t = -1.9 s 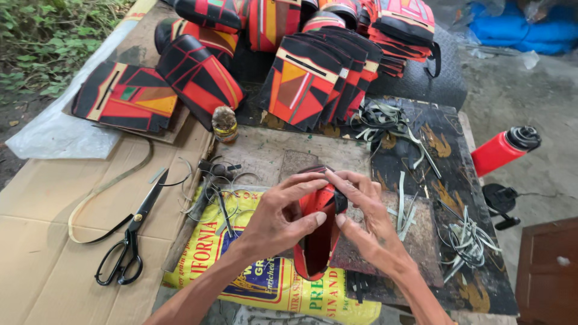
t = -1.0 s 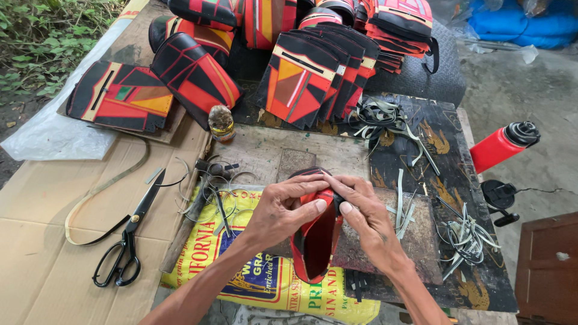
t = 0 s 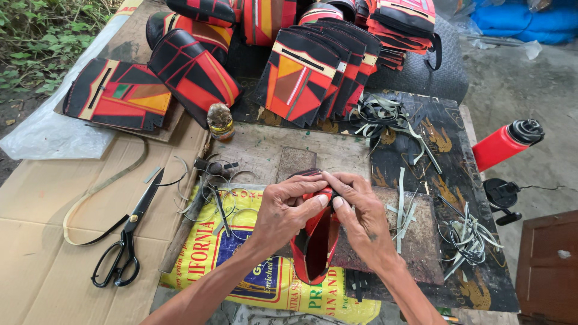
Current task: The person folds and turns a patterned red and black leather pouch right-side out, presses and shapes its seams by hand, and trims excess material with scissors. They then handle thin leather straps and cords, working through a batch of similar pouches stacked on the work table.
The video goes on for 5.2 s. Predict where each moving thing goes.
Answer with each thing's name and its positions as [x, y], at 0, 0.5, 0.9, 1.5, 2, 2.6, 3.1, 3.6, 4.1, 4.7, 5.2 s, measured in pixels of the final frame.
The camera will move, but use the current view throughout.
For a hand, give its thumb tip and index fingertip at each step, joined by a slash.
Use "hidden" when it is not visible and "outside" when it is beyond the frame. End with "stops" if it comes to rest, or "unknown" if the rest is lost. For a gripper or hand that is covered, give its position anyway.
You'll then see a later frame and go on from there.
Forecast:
red and black patterned leather pouch: [315, 230] [323, 220] [328, 221] [341, 209] [349, 203] [310, 196] [278, 217] [290, 190] [273, 175] [273, 164] [273, 157]
left hand: [322, 199]/[327, 182] [326, 191]/[333, 173] [334, 193]/[340, 177] [346, 180]/[356, 163] [344, 189]/[348, 172] [325, 228]/[337, 208] [291, 252]/[301, 231] [302, 199]/[311, 185] [284, 196]/[295, 172] [272, 168]/[288, 146] [271, 125]/[286, 115]
right hand: [339, 202]/[327, 176] [347, 195]/[332, 166] [348, 192]/[337, 166] [358, 178]/[368, 139] [376, 246]/[388, 204] [340, 233]/[339, 207] [304, 253]/[305, 229] [321, 206]/[316, 184] [294, 201]/[301, 173] [281, 182]/[297, 147] [305, 149]/[303, 125]

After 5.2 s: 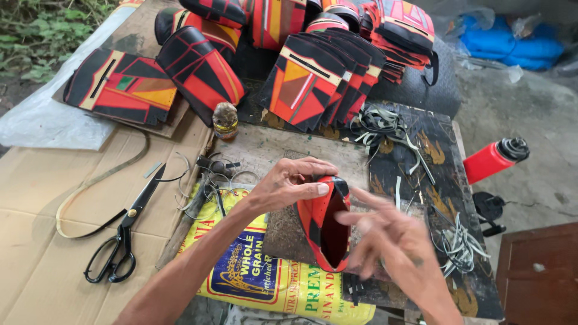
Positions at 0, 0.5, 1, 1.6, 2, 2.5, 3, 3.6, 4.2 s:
red and black patterned leather pouch: [323, 221] [331, 207] [318, 192] [295, 193] [281, 208] [285, 280] [282, 321] [327, 255] [355, 223]
left hand: [324, 188]/[335, 174] [333, 169]/[344, 155] [320, 150]/[331, 145] [294, 146]/[303, 139] [281, 154]/[293, 152] [275, 163]/[287, 176] outside/[265, 290] [292, 303]/[289, 266] [287, 244]/[285, 234]
right hand: [364, 221]/[357, 190] [355, 185]/[350, 158] [338, 169]/[334, 148] [322, 220]/[330, 177] [306, 256]/[312, 219] outside/[332, 295] outside/[318, 320] [341, 315]/[357, 270] [373, 271]/[387, 234]

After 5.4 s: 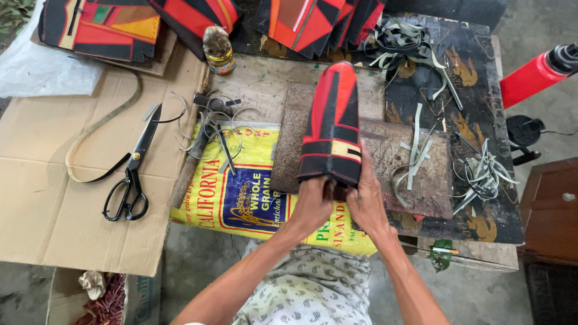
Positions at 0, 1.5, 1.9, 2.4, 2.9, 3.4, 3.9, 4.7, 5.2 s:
red and black patterned leather pouch: [331, 126] [340, 77] [346, 71] [349, 67] [350, 63] [352, 55] [353, 52] [384, 44] [372, 44]
left hand: [328, 187]/[334, 181] [351, 95]/[346, 89] [357, 91]/[350, 76] [360, 87]/[354, 72] [360, 78]/[352, 72] [363, 64]/[362, 63] [366, 70]/[361, 59] [386, 85]/[414, 50] [372, 77]/[393, 49]
right hand: [357, 190]/[365, 139] [359, 153]/[349, 126] [367, 143]/[356, 119] [363, 143]/[359, 107] [360, 135]/[353, 109] [363, 127]/[356, 96] [358, 129]/[360, 96] [353, 109]/[353, 97] [356, 110]/[354, 98]

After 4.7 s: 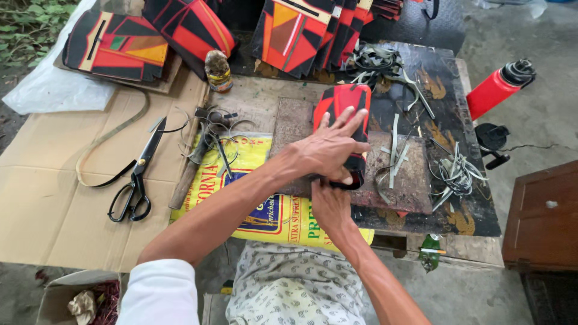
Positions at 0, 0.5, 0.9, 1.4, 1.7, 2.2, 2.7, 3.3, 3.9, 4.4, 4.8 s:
red and black patterned leather pouch: [342, 134] [330, 134] [329, 132] [328, 128] [331, 126] [330, 125] [331, 122] [331, 122] [334, 121] [336, 127] [338, 131]
left hand: [343, 181]/[370, 145] [328, 174]/[350, 143] [321, 169]/[346, 136] [321, 164]/[343, 131] [326, 161]/[347, 128] [325, 156]/[345, 123] [325, 154]/[345, 121] [325, 152]/[346, 119] [331, 151]/[352, 118] [333, 158]/[353, 123] [338, 166]/[359, 131]
right hand: [318, 192]/[318, 179] [321, 194]/[318, 181] [321, 187]/[317, 175] [319, 175]/[318, 165] [322, 179]/[321, 165] [319, 172]/[321, 161] [316, 167]/[320, 156] [316, 167]/[318, 155] [317, 162]/[320, 145] [318, 163]/[319, 149] [329, 198]/[329, 180]

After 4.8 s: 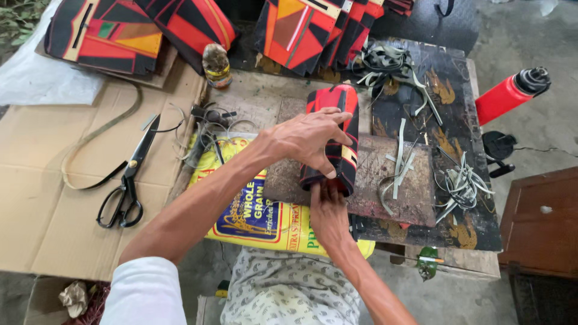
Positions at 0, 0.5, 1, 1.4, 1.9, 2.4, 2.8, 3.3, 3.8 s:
red and black patterned leather pouch: [331, 139] [319, 153] [334, 136] [319, 164] [317, 162] [322, 162] [321, 164] [318, 169] [315, 171]
left hand: [328, 178]/[351, 143] [344, 99]/[339, 83] [275, 150]/[281, 140] [302, 221]/[305, 207] [302, 218]/[307, 206] [319, 219]/[316, 206] [312, 215]/[314, 209] [310, 224]/[311, 212] [309, 226]/[309, 217]
right hand: [318, 204]/[319, 186] [313, 229]/[310, 200] [383, 148]/[382, 129] [330, 143]/[336, 119] [321, 135]/[324, 110] [324, 138]/[328, 114] [326, 141]/[330, 116] [323, 147]/[328, 122] [320, 150]/[325, 124]

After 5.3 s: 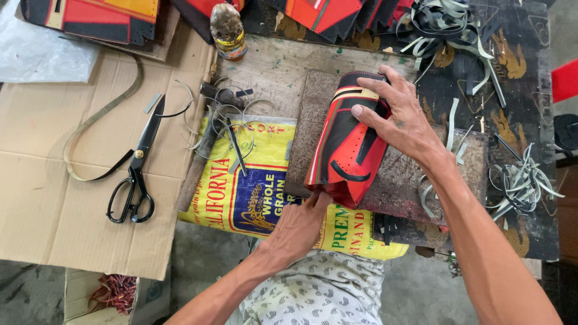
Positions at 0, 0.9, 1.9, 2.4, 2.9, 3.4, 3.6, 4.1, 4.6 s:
left hand: [312, 220]/[324, 200] [332, 199]/[336, 188] [337, 195]/[342, 188] [333, 204]/[334, 195] [339, 195]/[343, 189] [328, 197]/[333, 192] [341, 192]/[362, 171] [343, 146]/[361, 137] [351, 155]/[366, 137]
right hand: [357, 114]/[363, 81] [360, 112]/[366, 80] [360, 112]/[366, 80] [360, 114]/[367, 82] [378, 85]/[390, 63] [389, 85]/[397, 74] [386, 91]/[392, 81] [383, 94]/[390, 87] [382, 98]/[389, 89]

